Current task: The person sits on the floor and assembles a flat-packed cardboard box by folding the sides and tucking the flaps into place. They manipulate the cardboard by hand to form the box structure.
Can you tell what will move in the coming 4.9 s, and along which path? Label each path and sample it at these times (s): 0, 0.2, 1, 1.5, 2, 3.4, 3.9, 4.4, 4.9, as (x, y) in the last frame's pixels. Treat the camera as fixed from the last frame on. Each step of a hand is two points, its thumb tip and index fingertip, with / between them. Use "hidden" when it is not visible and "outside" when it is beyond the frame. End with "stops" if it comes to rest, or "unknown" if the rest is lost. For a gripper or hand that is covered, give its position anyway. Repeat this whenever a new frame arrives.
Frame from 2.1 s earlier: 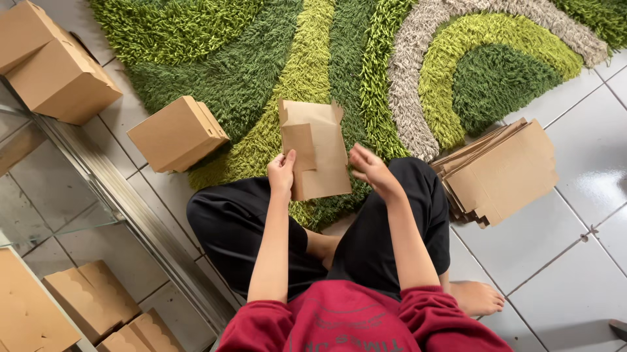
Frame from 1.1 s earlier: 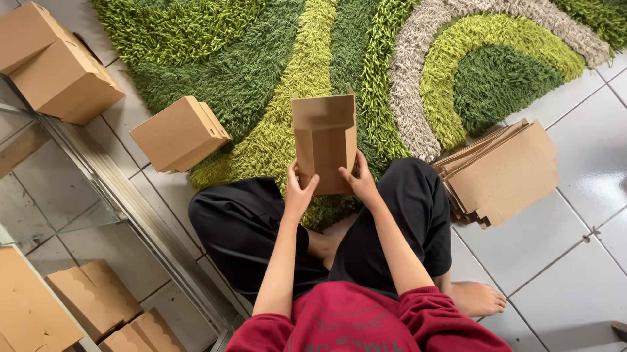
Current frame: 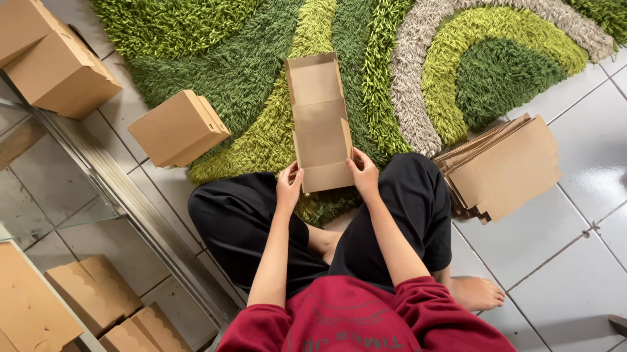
left hand: (302, 169)/(296, 161) (298, 173)/(290, 164) (297, 187)/(285, 165) (284, 177)/(271, 164) (294, 172)/(291, 170) (301, 177)/(301, 172) (309, 169)/(309, 166) (313, 168)/(312, 168) (319, 170)/(318, 170)
right hand: (347, 160)/(354, 147) (349, 161)/(356, 148) (366, 172)/(368, 149) (332, 191)/(324, 183) (304, 206)/(303, 187) (309, 164)/(310, 163) (316, 170)/(316, 164) (322, 168)/(321, 163) (324, 168)/(324, 163)

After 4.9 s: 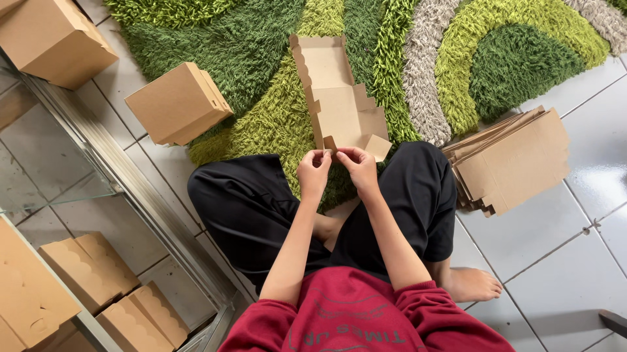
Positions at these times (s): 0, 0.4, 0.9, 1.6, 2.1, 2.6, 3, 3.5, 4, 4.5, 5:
left hand: (331, 155)/(328, 155) (330, 155)/(327, 156) (331, 152)/(330, 152) (321, 156)/(316, 156) (314, 156)/(300, 158) (311, 160)/(297, 155) (314, 159)/(304, 156) (316, 161)/(308, 160) (313, 161)/(304, 159) (313, 161)/(304, 156) (318, 159)/(309, 154)
right hand: (336, 153)/(336, 148) (333, 154)/(335, 149) (333, 150)/(333, 146) (321, 155)/(321, 149) (318, 155)/(321, 155) (318, 149)/(318, 150) (324, 165)/(327, 162) (324, 166)/(326, 165) (320, 167)/(320, 160) (322, 167)/(319, 160) (326, 164)/(324, 159)

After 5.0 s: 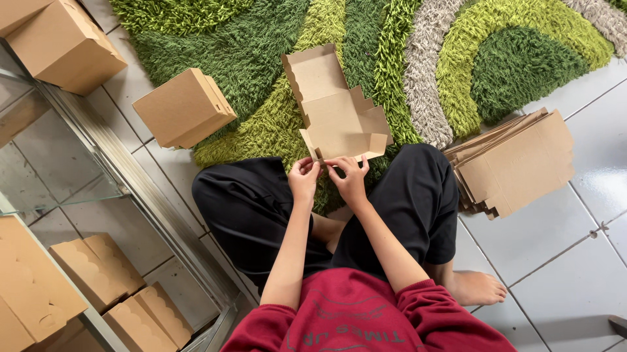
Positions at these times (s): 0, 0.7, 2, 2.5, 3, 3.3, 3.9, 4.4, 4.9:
left hand: (319, 162)/(311, 157) (319, 166)/(313, 162) (314, 169)/(310, 165) (320, 166)/(313, 166) (323, 166)/(314, 173) (316, 169)/(314, 173) (304, 154)/(286, 146) (361, 162)/(354, 161) (355, 160)/(353, 156)
right hand: (326, 167)/(324, 162) (320, 165)/(320, 159) (318, 167)/(317, 162) (317, 166)/(316, 164) (402, 147)/(400, 132) (408, 145)/(409, 134) (375, 153)/(378, 147) (372, 154)/(377, 146) (364, 154)/(370, 147)

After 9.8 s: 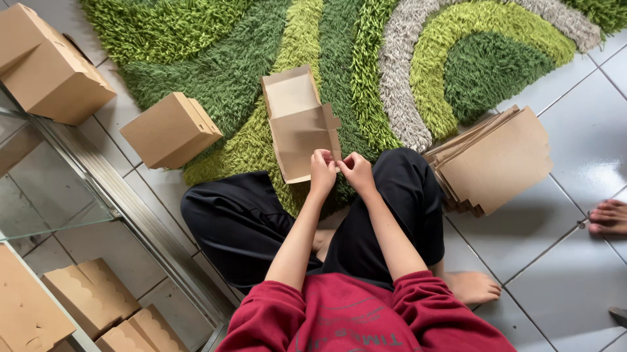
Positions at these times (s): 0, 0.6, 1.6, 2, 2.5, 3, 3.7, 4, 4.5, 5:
left hand: (332, 163)/(328, 154) (289, 173)/(270, 162) (285, 177)/(280, 165) (285, 177)/(279, 165) stops

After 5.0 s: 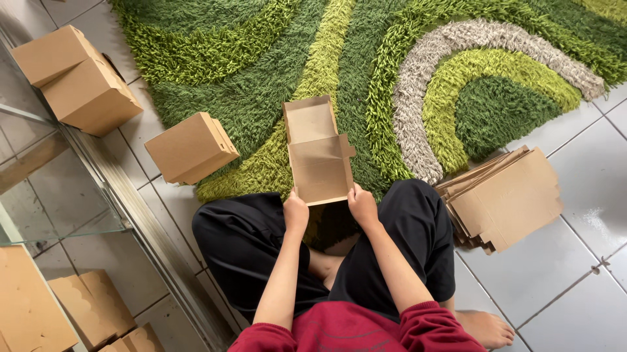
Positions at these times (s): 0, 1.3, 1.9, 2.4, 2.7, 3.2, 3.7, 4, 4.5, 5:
left hand: (294, 197)/(294, 188) (294, 179)/(291, 178) (294, 178)/(291, 174) (297, 179)/(293, 175) (298, 178)/(293, 174) (299, 178)/(294, 174) (297, 177)/(294, 174) (294, 178)/(291, 175) (298, 180)/(295, 177) (302, 179)/(298, 175)
right hand: (352, 190)/(351, 183) (359, 189)/(356, 175) (358, 187)/(355, 174) (356, 171)/(358, 166) (354, 165)/(356, 161) (358, 167)/(359, 164) (362, 167)/(360, 165) (360, 167)/(359, 164) (347, 159)/(347, 156) (298, 152)/(299, 146)

